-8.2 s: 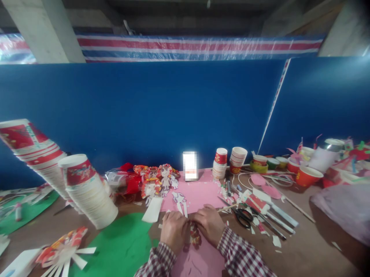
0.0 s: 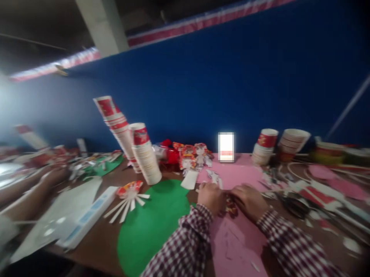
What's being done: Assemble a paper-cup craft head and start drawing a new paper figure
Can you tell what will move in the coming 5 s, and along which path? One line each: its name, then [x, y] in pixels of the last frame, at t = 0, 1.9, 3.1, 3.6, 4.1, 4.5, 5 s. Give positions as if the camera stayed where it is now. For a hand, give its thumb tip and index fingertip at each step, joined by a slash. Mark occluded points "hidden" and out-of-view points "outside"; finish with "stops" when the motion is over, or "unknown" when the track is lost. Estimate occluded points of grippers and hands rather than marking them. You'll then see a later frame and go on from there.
red patterned paper-cup craft head with white strips: [230, 204] [225, 188] [223, 188] [230, 194] [234, 202] [234, 204] [233, 205]
left hand: [226, 195]/[225, 196] [218, 179]/[207, 172] [223, 185]/[222, 186] [230, 192]/[229, 192] [234, 197]/[235, 195] [234, 195]/[233, 194] [224, 186]/[214, 174]
right hand: [233, 196]/[229, 195] [240, 186]/[235, 184] [247, 182]/[241, 178] [252, 179]/[248, 170] [249, 181]/[244, 174] [245, 183]/[242, 177] [244, 183]/[240, 178]

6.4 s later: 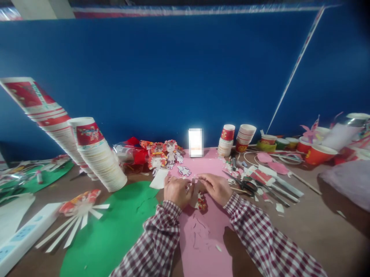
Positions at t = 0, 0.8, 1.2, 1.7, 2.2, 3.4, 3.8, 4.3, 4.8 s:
red patterned paper-cup craft head with white strips: [200, 199] [195, 204] [194, 204] [194, 203] [193, 203] [191, 207] [193, 206] stops

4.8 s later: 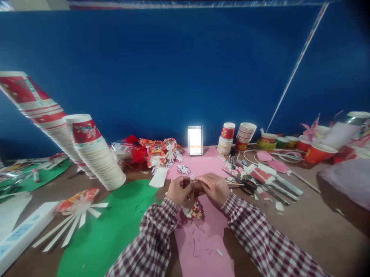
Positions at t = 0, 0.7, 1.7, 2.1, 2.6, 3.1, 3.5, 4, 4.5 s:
red patterned paper-cup craft head with white strips: [194, 205] [194, 207] [192, 209] [191, 210] [191, 211] [190, 211] [190, 212] [191, 212] [193, 212]

